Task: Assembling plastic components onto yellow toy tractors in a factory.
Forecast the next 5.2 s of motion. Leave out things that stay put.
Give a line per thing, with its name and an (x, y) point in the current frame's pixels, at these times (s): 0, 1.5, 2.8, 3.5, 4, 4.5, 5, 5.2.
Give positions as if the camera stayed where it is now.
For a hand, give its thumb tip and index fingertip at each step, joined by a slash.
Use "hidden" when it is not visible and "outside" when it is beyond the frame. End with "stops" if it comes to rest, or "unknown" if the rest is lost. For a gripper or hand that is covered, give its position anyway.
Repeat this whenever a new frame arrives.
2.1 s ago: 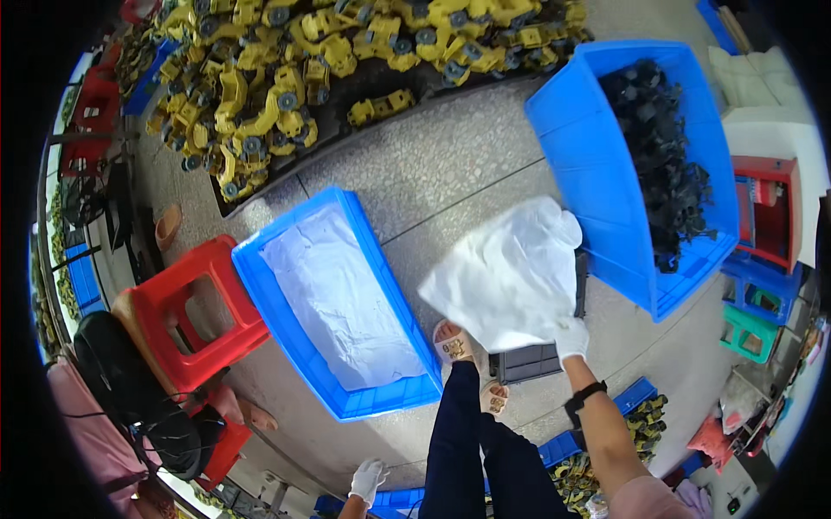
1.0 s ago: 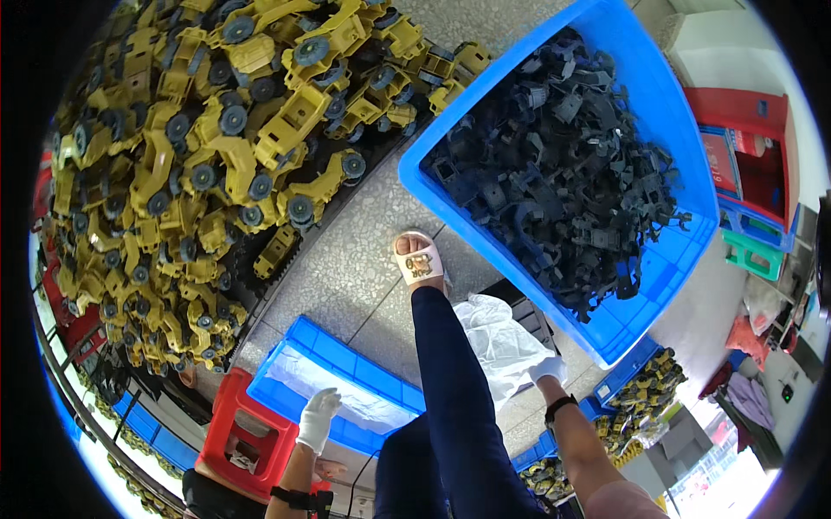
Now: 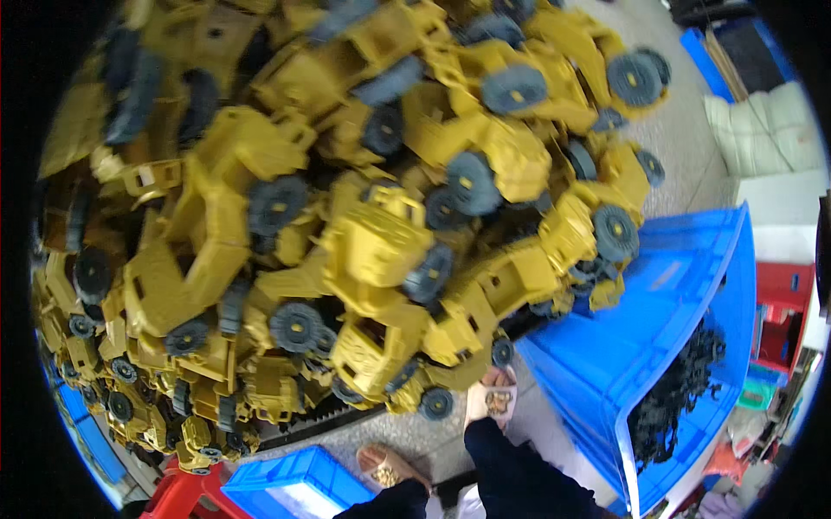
yellow toy tractor body: (377, 288) (377, 288) (377, 288) (388, 273) (400, 288) (551, 476) (614, 510) (644, 489)
dark grey plastic cover: hidden hidden hidden (690, 339) (677, 374) (725, 432) (627, 466) (628, 405)
left hand: (340, 407)/(339, 396) (399, 464)/(394, 443) (278, 491)/(279, 469) (420, 291)/(335, 240) (436, 312)/(349, 263) (614, 476)/(600, 388) outside/(686, 388) (661, 504)/(710, 366)
right hand: (479, 393)/(482, 390) (660, 504)/(659, 487) (682, 256)/(692, 241) (728, 299)/(714, 295) (718, 311)/(684, 329) (782, 395)/(776, 391) (660, 480)/(671, 431) (621, 440)/(626, 326)

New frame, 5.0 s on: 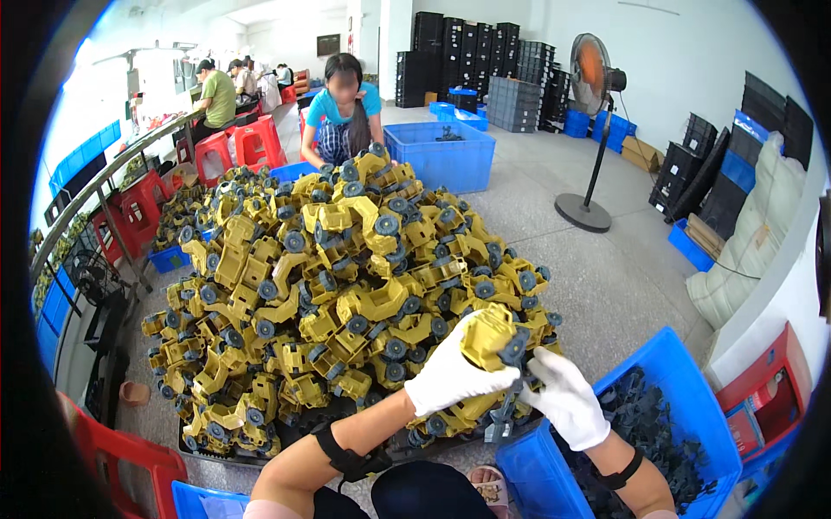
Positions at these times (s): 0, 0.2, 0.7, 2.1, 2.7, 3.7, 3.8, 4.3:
yellow toy tractor body: (488, 348) (503, 354) (504, 356) (508, 372) (519, 388) (523, 381) (519, 373) (501, 378)
dark grey plastic cover: (510, 376) (522, 383) (537, 363) (546, 392) (546, 412) (551, 389) (541, 380) (523, 375)
left hand: (515, 375)/(500, 319) (531, 385)/(506, 315) (520, 376)/(499, 336) (511, 409)/(522, 340) (505, 413)/(530, 363) (512, 413)/(536, 349) (510, 407)/(525, 336) (495, 380)/(509, 324)
right hand: (543, 401)/(531, 368) (514, 384)/(514, 351) (527, 376)/(550, 333) (531, 416)/(556, 359) (529, 436)/(562, 374) (531, 419)/(556, 358) (533, 400)/(550, 345) (537, 346)/(522, 321)

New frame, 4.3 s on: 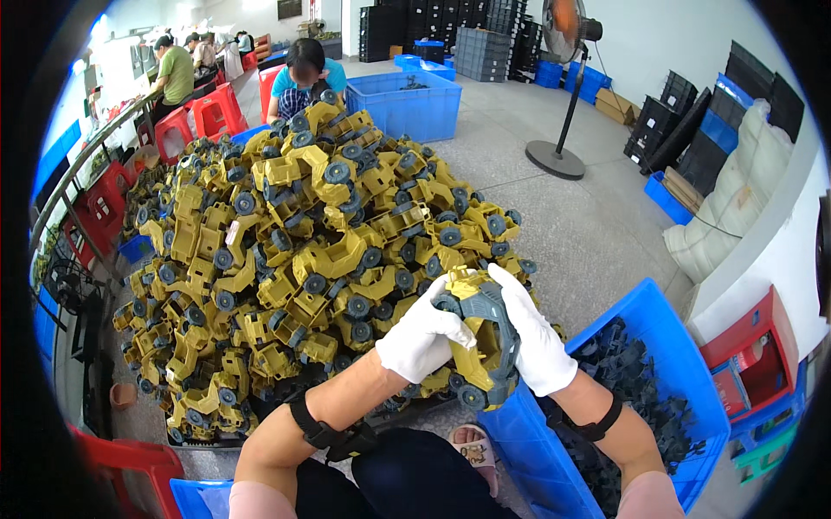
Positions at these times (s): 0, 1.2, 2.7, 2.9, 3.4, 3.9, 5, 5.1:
yellow toy tractor body: (473, 335) outside hidden hidden hidden hidden hidden hidden
dark grey plastic cover: (497, 331) outside hidden hidden hidden hidden hidden hidden
yellow toy tractor body: hidden hidden (437, 319) (424, 312) (474, 361) (485, 370) (453, 345) (463, 344)
dark grey plastic cover: hidden hidden (593, 371) (581, 367) (555, 380) (539, 372) (526, 357) (515, 369)
left hand: (466, 338)/(478, 274) (215, 512)/(211, 505) (420, 336)/(414, 301) (418, 315)/(398, 283) (466, 373)/(474, 302) (478, 392)/(482, 320) (469, 383)/(460, 300) (475, 384)/(467, 295)
right hand: (511, 298)/(494, 270) (518, 343)/(517, 313) (599, 364)/(594, 368) (573, 375)/(566, 362) (540, 397)/(537, 374) (520, 395)/(522, 372) (506, 393)/(521, 352) (490, 402)/(513, 354)

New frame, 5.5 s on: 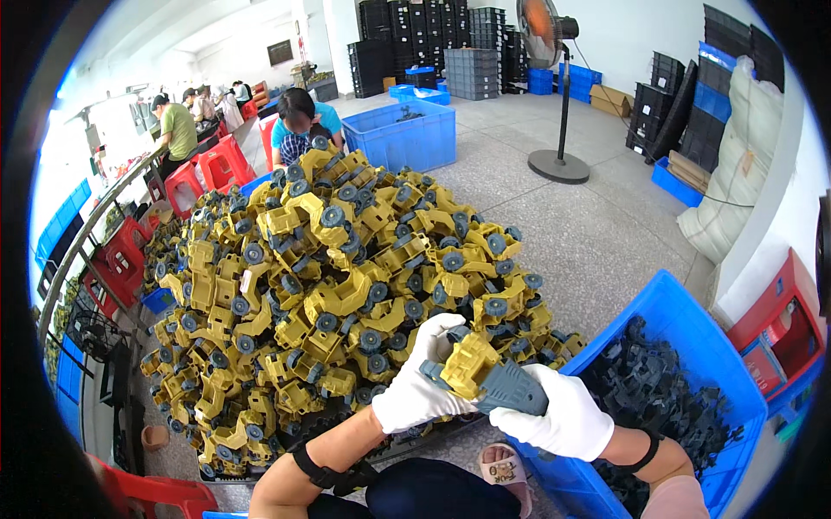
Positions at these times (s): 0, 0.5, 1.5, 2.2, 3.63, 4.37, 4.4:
yellow toy tractor body: (469, 367) (463, 374) (468, 377) (482, 377) (294, 378) hidden hidden
dark grey plastic cover: (513, 392) (510, 397) (501, 406) (508, 407) (306, 362) hidden hidden
left hand: (484, 411)/(462, 320) (481, 413)/(454, 323) (484, 389)/(465, 334) (491, 393)/(479, 344) (291, 376)/(313, 332) outside outside
right hand: (492, 419)/(511, 391) (486, 428)/(514, 387) (477, 442)/(509, 399) (486, 438)/(498, 408) (497, 349)/(484, 310) (578, 354)/(575, 348) (585, 353)/(582, 346)

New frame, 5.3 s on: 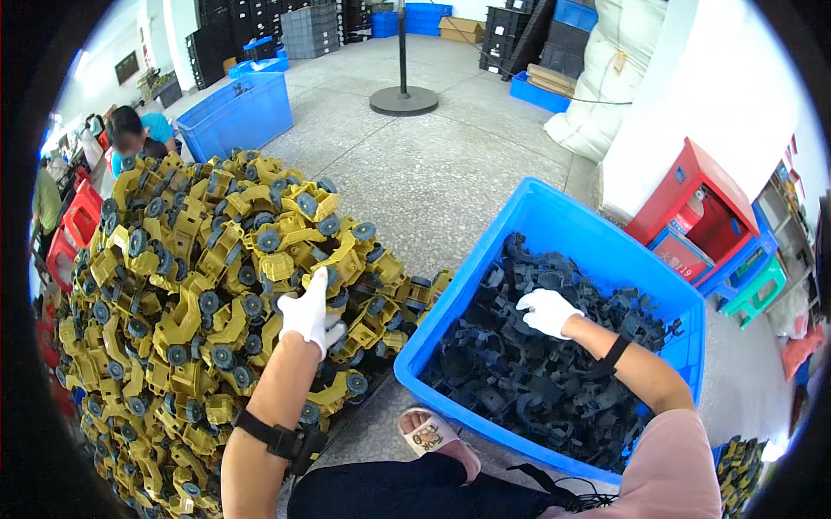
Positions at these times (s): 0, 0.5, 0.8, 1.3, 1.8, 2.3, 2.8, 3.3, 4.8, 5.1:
yellow toy tractor body: (341, 262) (328, 308) (312, 355) (404, 433) (400, 424) (380, 389) (377, 396) (374, 404) (360, 370) (310, 347)
dark grey plastic cover: hidden (526, 326) (514, 303) (413, 360) (403, 396) (434, 423) (420, 418) (414, 430) (335, 342) (296, 322)
left hand: (324, 269)/(299, 293) (281, 307)/(288, 303) (246, 348)/(261, 314) (365, 464)/(374, 377) (356, 469)/(360, 380) (363, 437)/(345, 379) (363, 436)/(351, 393) (365, 447)/(355, 400) (282, 357)/(284, 311) (247, 339)/(302, 306)
right hand: (526, 319)/(519, 309) (514, 311)/(508, 311) (533, 267)/(520, 241) (404, 314)/(415, 265) (400, 445)/(364, 360) (447, 443)/(419, 380) (417, 445)/(415, 385) (412, 459)/(397, 400) (316, 357)/(307, 308) (283, 342)/(288, 281)

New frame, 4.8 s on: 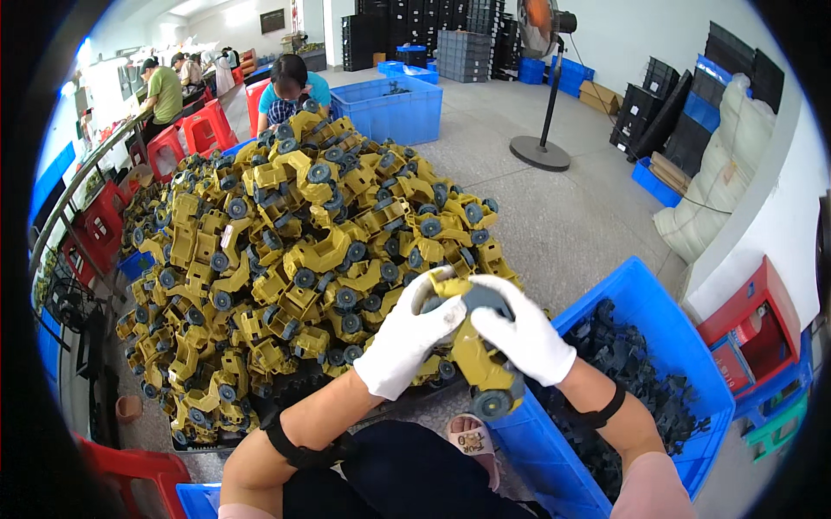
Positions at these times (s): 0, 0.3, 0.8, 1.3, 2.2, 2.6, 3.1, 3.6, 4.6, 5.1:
yellow toy tractor body: (476, 348) (446, 316) (462, 297) (172, 312) hidden hidden hidden hidden hidden hidden
dark grey plastic cover: (491, 311) (470, 286) (490, 280) (173, 302) hidden hidden hidden hidden hidden hidden
yellow toy tractor body: (409, 373) (409, 373) (409, 373) (409, 373) (409, 373) (409, 373) (409, 373) (416, 372) (446, 372) (429, 358)
dark grey plastic cover: hidden hidden hidden hidden hidden hidden (582, 362) (572, 370) (497, 363) (482, 360)
left hand: (455, 305)/(455, 277) (434, 281)/(470, 279) (509, 361)/(465, 285) (183, 336)/(202, 294) outside (214, 426)/(199, 404) (372, 378)/(376, 364) (416, 378)/(414, 355) (432, 344)/(405, 306) (414, 369)/(434, 300)
right hand: (473, 316)/(474, 282) (455, 296)/(475, 256) (483, 285)/(494, 246) (546, 315)/(533, 309) (564, 326)/(559, 319) (609, 368)/(599, 360) (588, 374)/(589, 368) (572, 398)/(567, 377) (485, 389)/(462, 359) (467, 379)/(451, 355)

